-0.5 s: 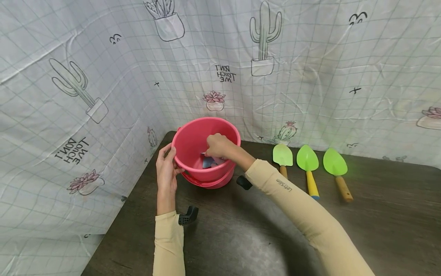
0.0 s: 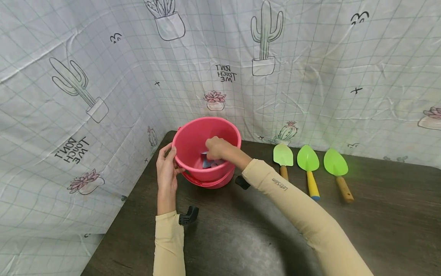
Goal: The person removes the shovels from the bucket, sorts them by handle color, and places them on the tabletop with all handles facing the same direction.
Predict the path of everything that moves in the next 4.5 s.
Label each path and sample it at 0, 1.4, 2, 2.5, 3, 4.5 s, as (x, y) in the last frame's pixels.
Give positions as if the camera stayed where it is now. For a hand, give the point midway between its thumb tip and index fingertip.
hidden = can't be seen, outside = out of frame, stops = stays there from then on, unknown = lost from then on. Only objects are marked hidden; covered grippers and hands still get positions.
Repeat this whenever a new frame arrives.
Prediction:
light blue pointed trowel with teal-tipped handle: (206, 156) (206, 156) (204, 159) (202, 150) (202, 143) (204, 134)
right hand: (218, 157) (217, 155) (214, 155) (211, 143) (215, 136) (216, 133)

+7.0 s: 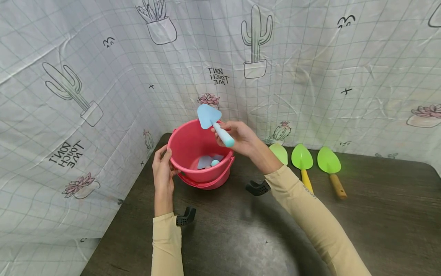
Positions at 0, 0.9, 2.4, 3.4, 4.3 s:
light blue pointed trowel with teal-tipped handle: (214, 124) (222, 124) (239, 129) (252, 136) (265, 147)
right hand: (226, 123) (228, 126) (245, 133) (261, 139) (274, 150)

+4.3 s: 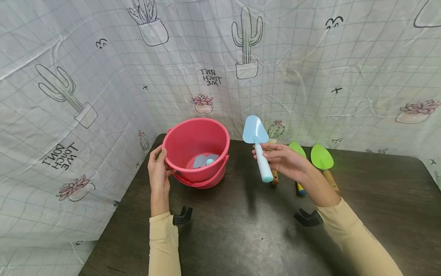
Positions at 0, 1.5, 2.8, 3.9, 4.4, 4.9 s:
light blue pointed trowel with teal-tipped handle: (258, 146) (275, 180) (285, 206) (287, 219) (285, 221) (280, 219)
right hand: (266, 149) (283, 182) (292, 208) (294, 219) (291, 222) (287, 222)

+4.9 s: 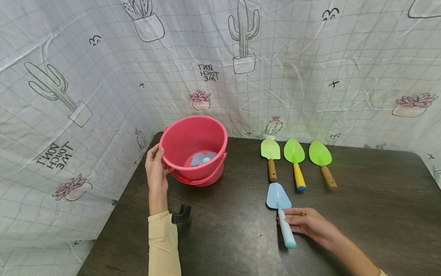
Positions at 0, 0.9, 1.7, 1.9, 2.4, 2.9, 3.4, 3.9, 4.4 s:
right hand: (288, 215) (287, 219) (289, 220) (289, 220) (291, 212) (290, 193) (285, 177) (273, 157) (255, 148)

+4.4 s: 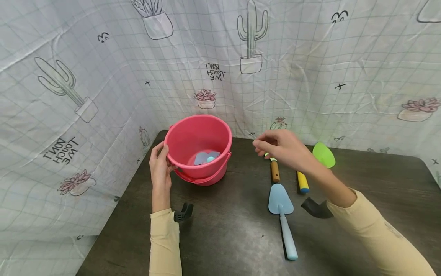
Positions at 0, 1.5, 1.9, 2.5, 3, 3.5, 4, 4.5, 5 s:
right hand: (260, 147) (227, 133) (220, 137) (213, 140) (210, 143) (207, 146) (207, 148) (205, 150) (204, 151)

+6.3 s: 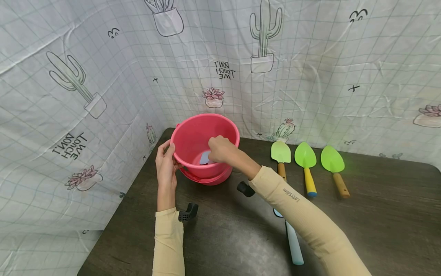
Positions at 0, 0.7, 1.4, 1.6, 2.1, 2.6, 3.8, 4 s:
right hand: (222, 154) (221, 156) (222, 156) (222, 156) (222, 154) (224, 148) (228, 141) (230, 141)

